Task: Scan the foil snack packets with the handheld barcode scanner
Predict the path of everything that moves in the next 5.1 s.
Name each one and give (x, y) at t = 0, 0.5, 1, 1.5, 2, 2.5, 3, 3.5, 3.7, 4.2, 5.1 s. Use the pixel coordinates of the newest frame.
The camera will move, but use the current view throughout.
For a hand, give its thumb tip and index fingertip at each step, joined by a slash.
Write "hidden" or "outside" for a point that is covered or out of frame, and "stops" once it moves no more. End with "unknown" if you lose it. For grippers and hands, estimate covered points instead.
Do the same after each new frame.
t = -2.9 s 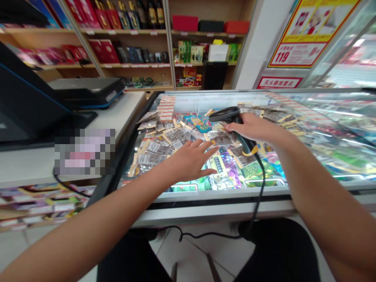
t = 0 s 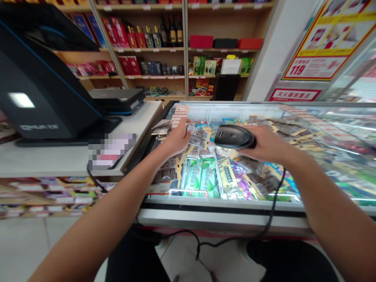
black handheld barcode scanner: (236, 138) (239, 132) (238, 134) (238, 130) (247, 131) (246, 135) (234, 147) (235, 130) (241, 121) (234, 132) (254, 119)
yellow-edged foil snack packet: (199, 137) (191, 133) hidden hidden hidden hidden hidden hidden hidden hidden hidden
yellow-edged foil snack packet: hidden (249, 162) (249, 162) (234, 150) (205, 134) (198, 133) (196, 140) hidden hidden hidden hidden
yellow-edged foil snack packet: hidden hidden hidden (239, 169) (239, 169) (239, 169) (239, 169) (227, 156) (221, 143) (194, 120) (190, 130)
left hand: (190, 131)/(191, 123) (185, 128)/(183, 117) (206, 142)/(208, 137) (222, 143)/(218, 138) (198, 127)/(196, 129) (191, 124)/(189, 125) (187, 131)/(187, 126) (227, 157)/(221, 160) (218, 144)/(213, 149) (194, 123)/(192, 124) (218, 159)/(213, 145)
right hand: (240, 149)/(236, 141) (240, 145)/(239, 139) (236, 148)/(236, 141) (228, 142)/(224, 135) (237, 139)/(249, 147) (237, 150)/(252, 152) (236, 168)/(225, 146) (230, 154)/(225, 137) (231, 143)/(231, 133) (230, 146)/(231, 142) (240, 129)/(248, 136)

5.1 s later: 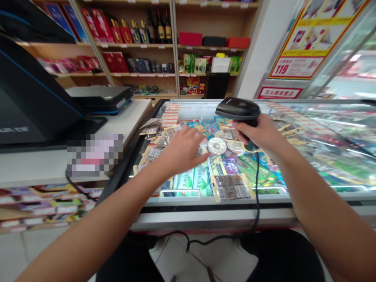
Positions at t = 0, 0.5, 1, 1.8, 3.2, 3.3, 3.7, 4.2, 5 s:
black handheld barcode scanner: (242, 116) (238, 119) (239, 147) (240, 124) (232, 118) (228, 123) (219, 131) (245, 112) (253, 124)
yellow-edged foil snack packet: (232, 187) (232, 187) (207, 161) (179, 132) hidden hidden hidden hidden hidden
yellow-edged foil snack packet: hidden hidden hidden hidden (197, 127) (191, 124) (190, 124) (196, 141) hidden
left hand: (208, 157)/(204, 143) (214, 178)/(213, 159) (206, 172)/(204, 154) (182, 135)/(169, 126) (195, 134)/(192, 135) (192, 133)/(191, 132) (194, 133)/(192, 134) (193, 140)/(194, 128) (212, 166)/(215, 160)
right hand: (230, 126)/(238, 132) (227, 131)/(239, 137) (239, 160)/(252, 158) (235, 137)/(239, 132) (221, 138)/(225, 132) (221, 142)/(224, 138) (217, 147)/(216, 143) (235, 123)/(241, 129) (247, 143)/(257, 126)

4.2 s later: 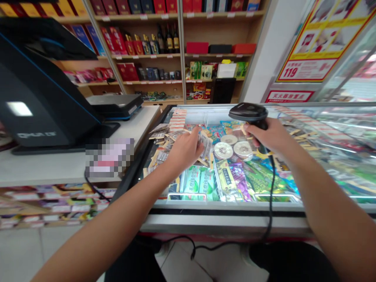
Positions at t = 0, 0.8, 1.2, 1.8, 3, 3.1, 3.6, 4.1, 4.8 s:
black handheld barcode scanner: (252, 118) (260, 129) (250, 123) (242, 121) (270, 118) (268, 118) (267, 112) (244, 122) (239, 136)
yellow-edged foil snack packet: hidden hidden hidden (215, 142) (205, 147) (206, 147) hidden hidden hidden
yellow-edged foil snack packet: hidden hidden hidden hidden (252, 129) (252, 129) (247, 129) (201, 132) (193, 134)
left hand: (200, 144)/(201, 133) (219, 171)/(221, 165) (220, 156)/(221, 154) (211, 140)/(214, 142) (201, 151)/(207, 145) (202, 150)/(209, 144) (206, 147)/(214, 142) (200, 137)/(199, 132) (185, 130)/(187, 129)
right hand: (242, 128)/(247, 134) (255, 148)/(265, 131) (244, 143)/(245, 131) (230, 130)/(230, 136) (259, 128)/(272, 126) (257, 129)/(272, 126) (250, 126)/(258, 122) (231, 136)/(233, 133) (242, 151)/(238, 147)

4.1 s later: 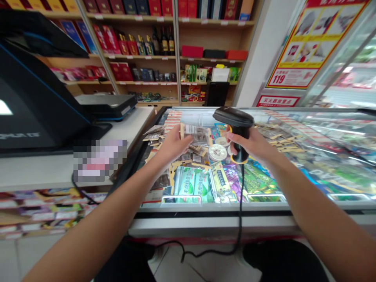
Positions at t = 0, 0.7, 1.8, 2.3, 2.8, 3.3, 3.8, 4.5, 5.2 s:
black handheld barcode scanner: (237, 125) (233, 139) (240, 127) (224, 124) (225, 133) (243, 119) (267, 124) (221, 127) (222, 132)
yellow-edged foil snack packet: (196, 134) (188, 136) hidden hidden hidden hidden hidden hidden hidden
yellow-edged foil snack packet: hidden hidden hidden (206, 130) (185, 124) (183, 118) hidden hidden hidden
left hand: (195, 139)/(194, 134) (180, 132)/(182, 131) (186, 143)/(195, 139) (201, 130)/(199, 133) (182, 128)/(180, 124) (179, 125)/(184, 119) (172, 136)/(182, 130) (203, 130)/(208, 137) (194, 132)/(194, 133)
right hand: (225, 138)/(227, 136) (236, 153)/(232, 149) (234, 139)/(246, 131) (212, 144)/(218, 128) (226, 148)/(225, 144) (238, 133)/(242, 130) (257, 136)/(270, 131) (221, 143)/(221, 132) (219, 149)/(217, 135)

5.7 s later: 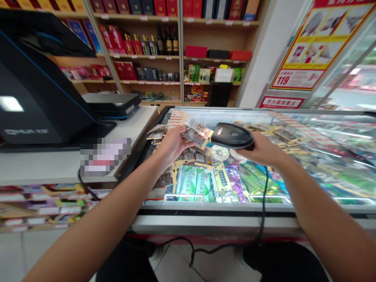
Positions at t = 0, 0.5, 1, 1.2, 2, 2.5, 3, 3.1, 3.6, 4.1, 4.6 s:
black handheld barcode scanner: (234, 137) (235, 137) (238, 136) (241, 135) (250, 132) (252, 119) (242, 126) (239, 130) (238, 130) (264, 123) (250, 136)
yellow-edged foil snack packet: hidden hidden hidden hidden hidden (230, 128) (200, 125) (191, 120) (184, 114) hidden hidden
left hand: (187, 131)/(190, 127) (187, 130)/(190, 127) (187, 127)/(192, 126) (187, 127)/(192, 125) (183, 140)/(189, 128) (210, 138)/(211, 145) (197, 124)/(189, 131) (190, 119)/(182, 127) (181, 117)/(177, 120) (174, 131)/(176, 130) (189, 135)/(196, 136)
right hand: (235, 151)/(229, 145) (237, 151)/(233, 147) (240, 151)/(235, 145) (240, 149)/(238, 144) (243, 144)/(252, 137) (234, 133)/(239, 129) (228, 141)/(230, 139) (229, 146)/(232, 143) (231, 147)/(234, 145) (254, 133)/(259, 135) (243, 149)/(254, 145)

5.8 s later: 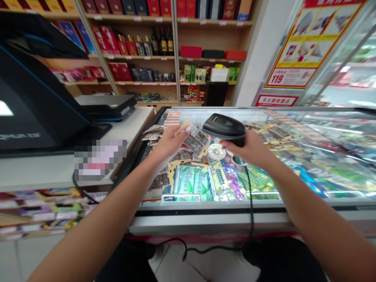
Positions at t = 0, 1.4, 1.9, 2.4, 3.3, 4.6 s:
black handheld barcode scanner: (227, 130) (254, 135) (251, 129) (218, 132) (226, 136) (244, 128)
yellow-edged foil snack packet: hidden hidden hidden (206, 145) (180, 124) hidden
left hand: (194, 131)/(194, 132) (200, 165)/(206, 155) (206, 157)/(211, 154) (206, 134)/(206, 141) (180, 125)/(182, 127) (205, 144)/(207, 140)
right hand: (221, 145)/(221, 141) (249, 144)/(258, 136) (247, 145)/(248, 136) (209, 155)/(210, 137) (223, 153)/(226, 149) (232, 140)/(232, 135)

